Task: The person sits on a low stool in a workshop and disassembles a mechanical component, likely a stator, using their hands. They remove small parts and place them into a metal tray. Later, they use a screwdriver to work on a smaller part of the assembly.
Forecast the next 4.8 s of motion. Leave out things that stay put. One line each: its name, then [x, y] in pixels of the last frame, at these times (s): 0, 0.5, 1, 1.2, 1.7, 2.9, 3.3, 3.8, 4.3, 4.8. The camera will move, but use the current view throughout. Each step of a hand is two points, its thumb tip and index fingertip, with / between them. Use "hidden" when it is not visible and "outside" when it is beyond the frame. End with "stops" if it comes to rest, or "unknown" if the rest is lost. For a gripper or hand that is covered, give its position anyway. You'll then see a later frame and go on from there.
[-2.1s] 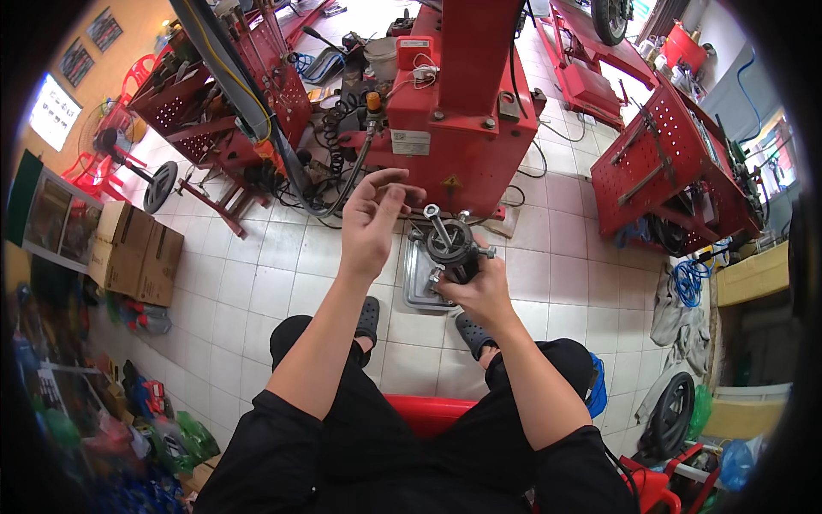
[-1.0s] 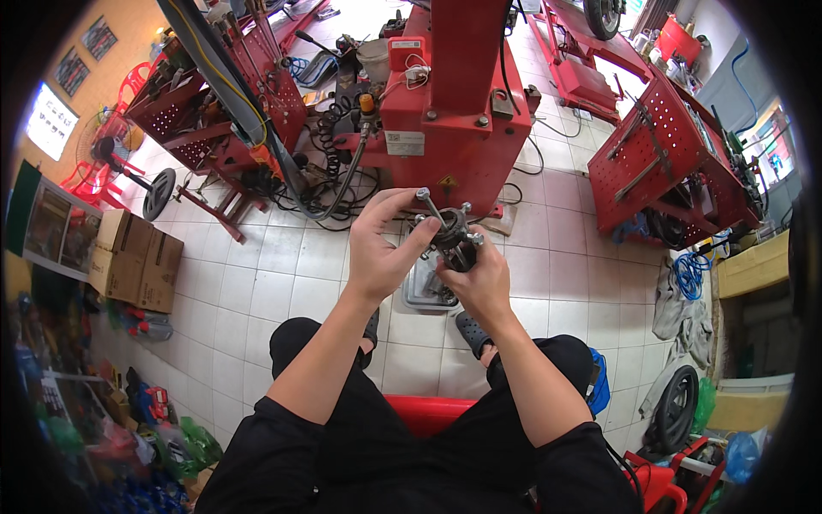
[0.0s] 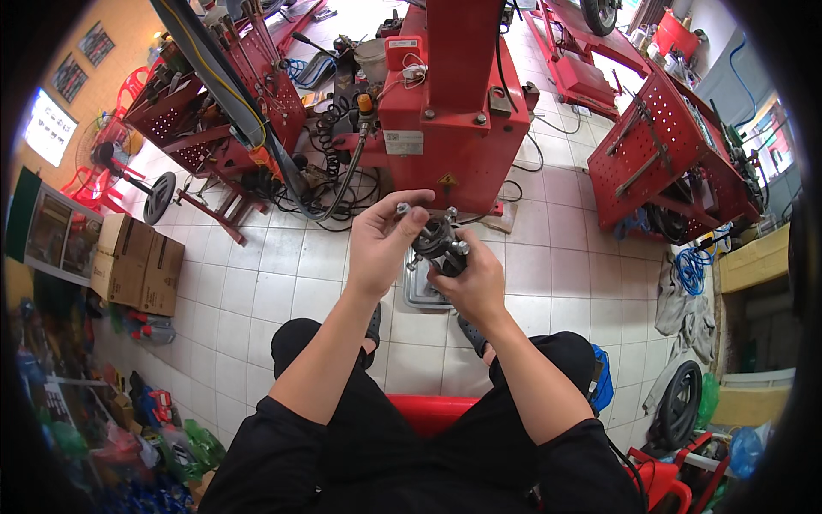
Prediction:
dark cylindrical assembly with central shaft and radial bolts: [438, 242] [450, 236] [453, 233] [446, 240] [447, 237] [447, 248] [450, 239] stops
left hand: [423, 216]/[425, 192] [425, 223]/[429, 194] [389, 203]/[396, 181] [433, 226]/[437, 200] [423, 224]/[430, 196] [439, 223]/[439, 197] [428, 227]/[438, 206] [429, 232]/[438, 213] [429, 227]/[435, 206] [414, 218]/[422, 195]

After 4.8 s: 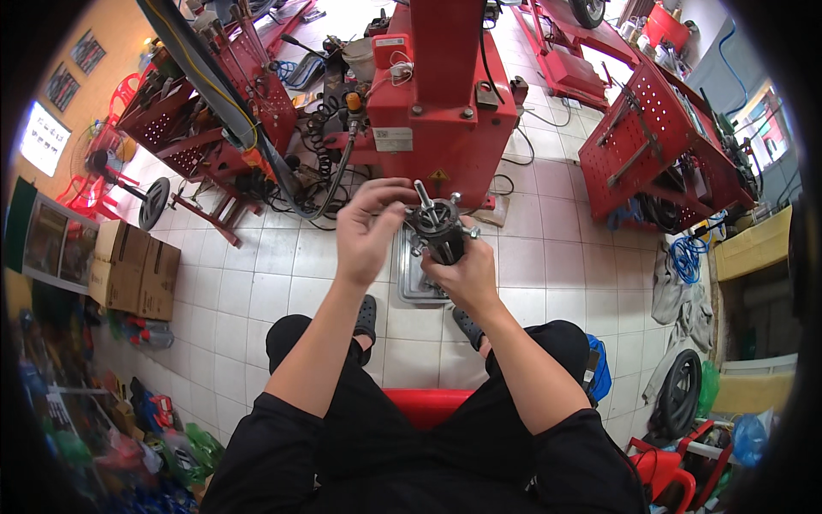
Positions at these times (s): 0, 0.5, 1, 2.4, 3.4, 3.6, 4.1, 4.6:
dark cylindrical assembly with central shaft and radial bolts: [439, 227] [439, 228] [435, 230] [415, 235] [421, 225] [417, 219] [427, 225] [426, 225]
left hand: [402, 209]/[409, 187] [397, 202]/[399, 185] [395, 205]/[398, 192] [445, 259]/[442, 220] [441, 244]/[427, 212] [438, 237]/[422, 206] [436, 246]/[428, 212] [439, 239]/[425, 208]
right hand: [428, 256]/[440, 228] [426, 256]/[440, 227] [423, 259]/[436, 230] [413, 278]/[415, 247] [445, 254]/[441, 225] stops

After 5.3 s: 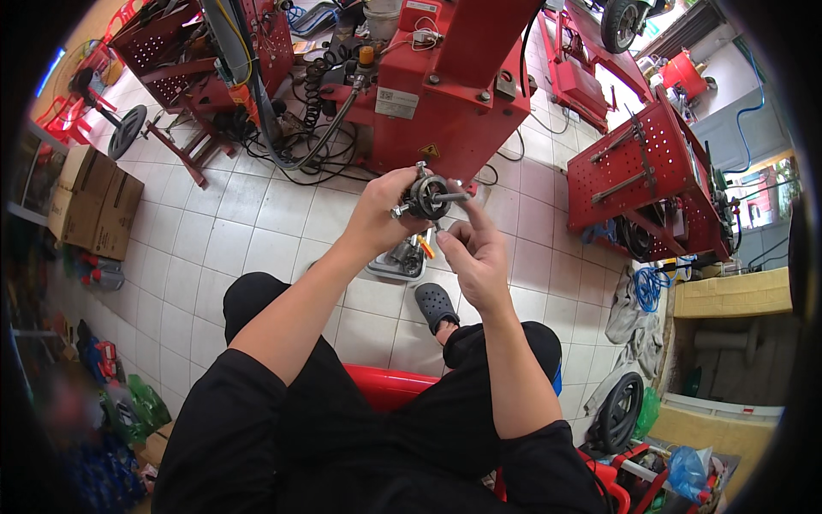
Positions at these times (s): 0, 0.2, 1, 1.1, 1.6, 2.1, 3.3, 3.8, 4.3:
dark cylindrical assembly with central shaft and radial bolts: [428, 198] [422, 191] [427, 197] [429, 200] [426, 197] [430, 204] [432, 218] stops
left hand: [429, 218]/[428, 179] [429, 217]/[426, 176] [428, 221]/[428, 182] [429, 222]/[430, 183] [431, 221]/[430, 181] [437, 226]/[433, 185] [429, 230]/[430, 201] [426, 233]/[437, 202] [426, 235]/[437, 204]

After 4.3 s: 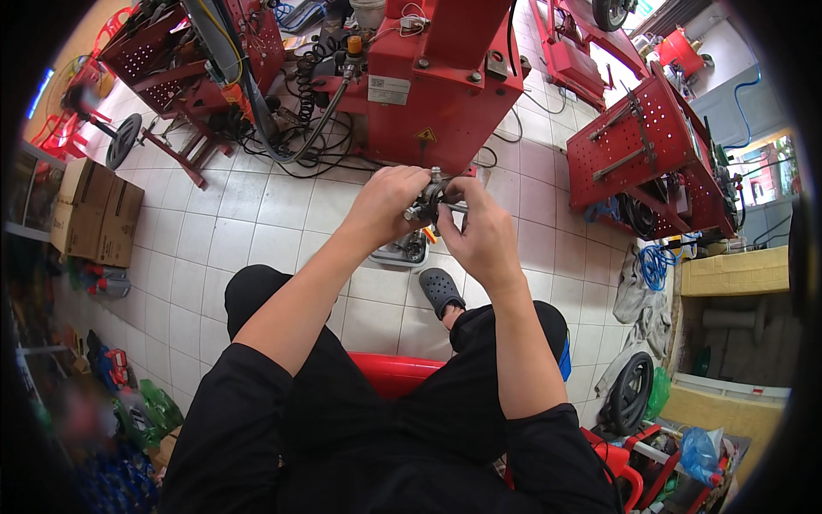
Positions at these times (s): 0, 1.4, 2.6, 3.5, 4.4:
dark cylindrical assembly with central shaft and radial bolts: [430, 200] [428, 205] [408, 200] [424, 200] [559, 484]
left hand: [423, 217]/[432, 185] [424, 222]/[425, 194] [408, 214]/[421, 189] [421, 215]/[420, 190] [544, 476]/[584, 464]
right hand: [447, 211]/[452, 189] [444, 212]/[451, 189] [431, 215]/[437, 195] [444, 216]/[448, 198] [559, 505]/[570, 510]

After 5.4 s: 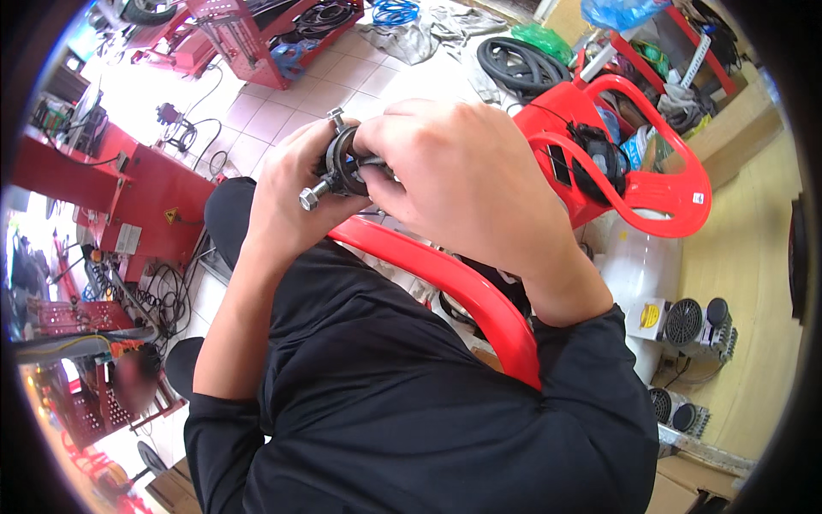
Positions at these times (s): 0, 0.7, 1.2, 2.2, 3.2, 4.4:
dark cylindrical assembly with central shaft and radial bolts: [344, 161] [286, 165] [241, 226] [234, 243] [237, 247] [199, 222]
small blue plastic stool: [336, 144] [336, 144] [367, 171] [367, 172] [370, 177] [379, 155]
black electronic device with label and cable: [379, 159] [379, 159] [371, 160] [374, 162] [375, 164] [289, 157]
left hand: [369, 191]/[358, 131] [261, 182]/[238, 153] [226, 203]/[202, 182] [222, 215]/[198, 195] [222, 218]/[201, 201] [167, 246]/[155, 241]
right hand: [381, 168]/[386, 151] [387, 112]/[401, 106] [394, 184]/[418, 153] [378, 137]/[398, 121] [360, 158]/[368, 130] [181, 246]/[179, 234]

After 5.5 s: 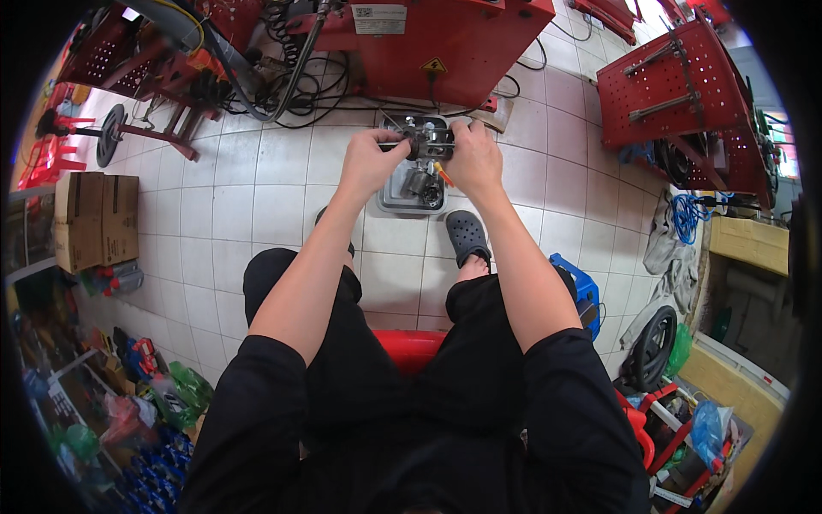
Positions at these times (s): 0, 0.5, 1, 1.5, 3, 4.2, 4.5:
dark cylindrical assembly with central shaft and radial bolts: [430, 140] [414, 128] [414, 128] [414, 128] [414, 128] hidden hidden
gray metal motor housing: [415, 184] [434, 180] [402, 187] [392, 187] [377, 149] [390, 135] [404, 136]
round gray metal end cover: [433, 197] [433, 197] [433, 197] [433, 197] hidden [471, 117] [486, 133]
left hand: [407, 144]/[400, 142] [370, 109]/[369, 108] [357, 110]/[362, 111] [359, 105]/[366, 108] [388, 118]/[388, 125] [396, 115]/[392, 119] [422, 140]/[407, 129]
right hand: [452, 154]/[456, 134] [426, 201]/[435, 207] [388, 198]/[395, 207] [383, 192]/[399, 190] [427, 168]/[434, 151] [479, 134]/[467, 120] [490, 145]/[481, 121]

